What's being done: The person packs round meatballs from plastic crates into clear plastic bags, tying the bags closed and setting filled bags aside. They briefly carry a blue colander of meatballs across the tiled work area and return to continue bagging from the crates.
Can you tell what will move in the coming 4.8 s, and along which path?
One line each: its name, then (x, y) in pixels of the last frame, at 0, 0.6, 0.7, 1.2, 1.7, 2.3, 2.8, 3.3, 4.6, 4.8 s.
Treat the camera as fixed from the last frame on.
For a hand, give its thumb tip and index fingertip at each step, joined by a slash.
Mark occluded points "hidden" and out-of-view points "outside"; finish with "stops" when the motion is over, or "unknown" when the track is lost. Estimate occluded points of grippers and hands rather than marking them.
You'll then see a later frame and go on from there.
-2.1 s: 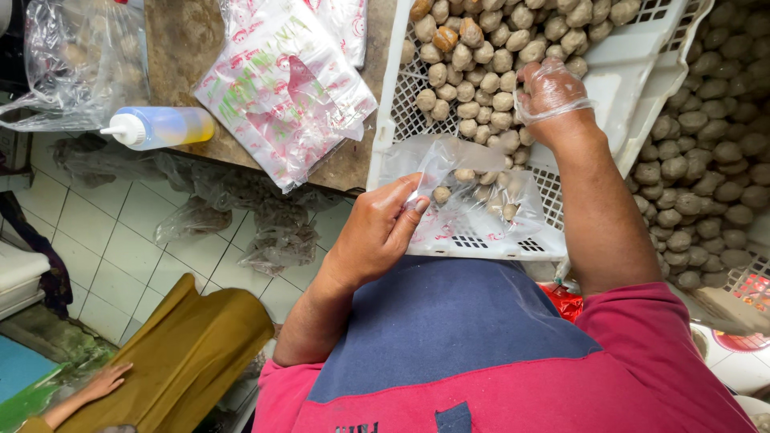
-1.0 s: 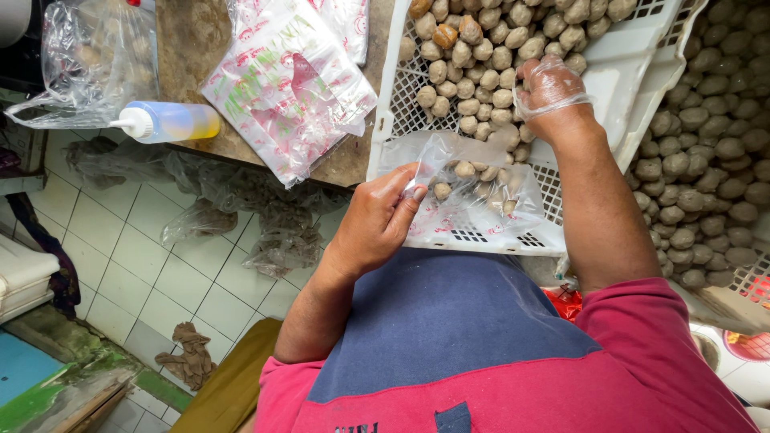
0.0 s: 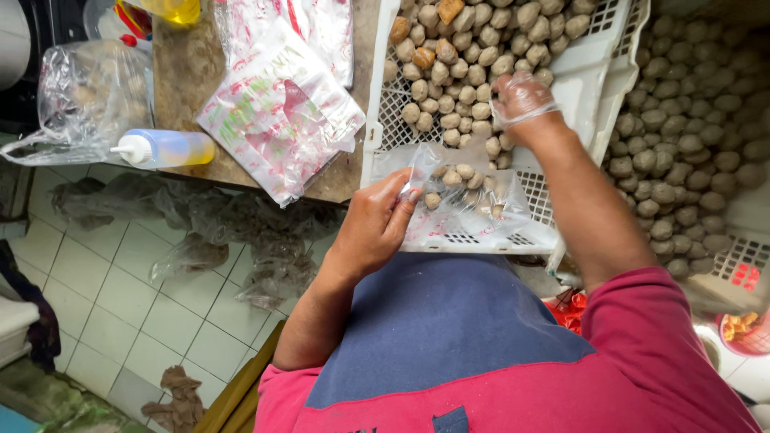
clear plastic bag of meatballs: (460, 192) (461, 192) (462, 194) (460, 189) (464, 185) (453, 182) (460, 186) (443, 187) (455, 183) (454, 182)
left hand: (417, 191)/(418, 168) (431, 194)/(430, 170) (429, 191)/(429, 167) (422, 177)/(420, 156) (416, 193)/(411, 152) (411, 175)/(410, 155) (402, 174)/(396, 170) (403, 173)/(395, 171) (404, 175)/(398, 163) (405, 173)/(400, 148)
right hand: (494, 103)/(498, 88) (515, 120)/(509, 114) (512, 116)/(507, 107) (488, 169)/(484, 152) (474, 118)/(470, 114) (484, 177)/(483, 166) (493, 82)/(487, 71) (465, 164)/(452, 154) (519, 64)/(523, 54) (518, 62)/(520, 51)

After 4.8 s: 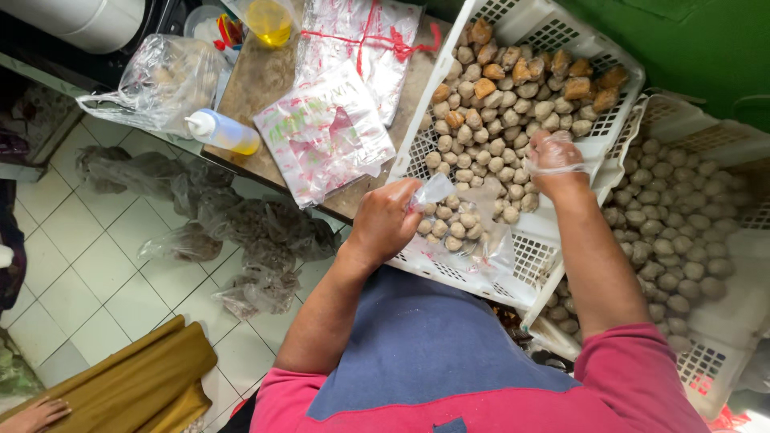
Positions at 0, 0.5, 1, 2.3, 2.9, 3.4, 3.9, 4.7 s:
left hand: (420, 207)/(421, 186) (435, 206)/(432, 195) (442, 206)/(434, 202) (429, 213)/(427, 199) (427, 209)/(426, 191) (425, 209)/(424, 192) stops
right hand: (533, 150)/(536, 141) (491, 207)/(490, 191) (514, 158)/(513, 149) (495, 192)/(493, 188) (505, 199)/(506, 187) (497, 170)/(491, 157) (458, 262)/(450, 242) (485, 164)/(490, 158)

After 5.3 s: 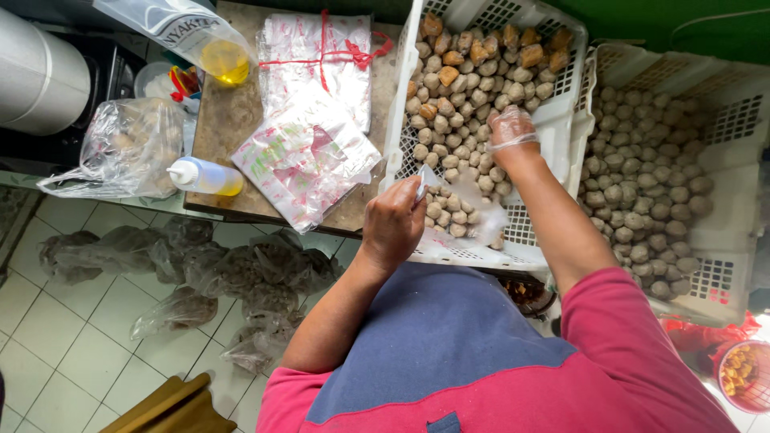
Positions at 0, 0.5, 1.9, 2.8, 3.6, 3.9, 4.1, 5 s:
left hand: (424, 195)/(421, 179) (426, 194)/(422, 180) (424, 193)/(418, 183) (426, 196)/(421, 188) (434, 199)/(425, 196) (435, 189)/(427, 189) (436, 192)/(430, 189) (416, 193)/(412, 185)
right hand: (497, 132)/(494, 122) (478, 211)/(478, 203) (499, 181)/(492, 176) (494, 157)/(498, 163) (397, 133)/(397, 120) (423, 133)/(419, 123) (498, 162)/(493, 153) (485, 172)/(481, 161)

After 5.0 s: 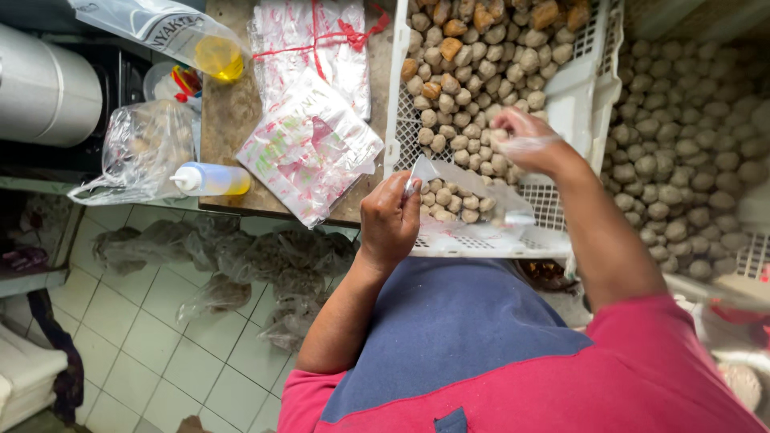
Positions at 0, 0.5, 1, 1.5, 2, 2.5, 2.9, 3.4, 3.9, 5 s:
right hand: (499, 148)/(494, 135) (487, 135)/(481, 128) (473, 205)/(463, 189) (536, 125)/(538, 122) (450, 215)/(434, 197) (527, 119)/(531, 106) (527, 116)/(527, 93) (530, 105)/(525, 92) (532, 108)/(526, 93) (530, 110)/(529, 100)

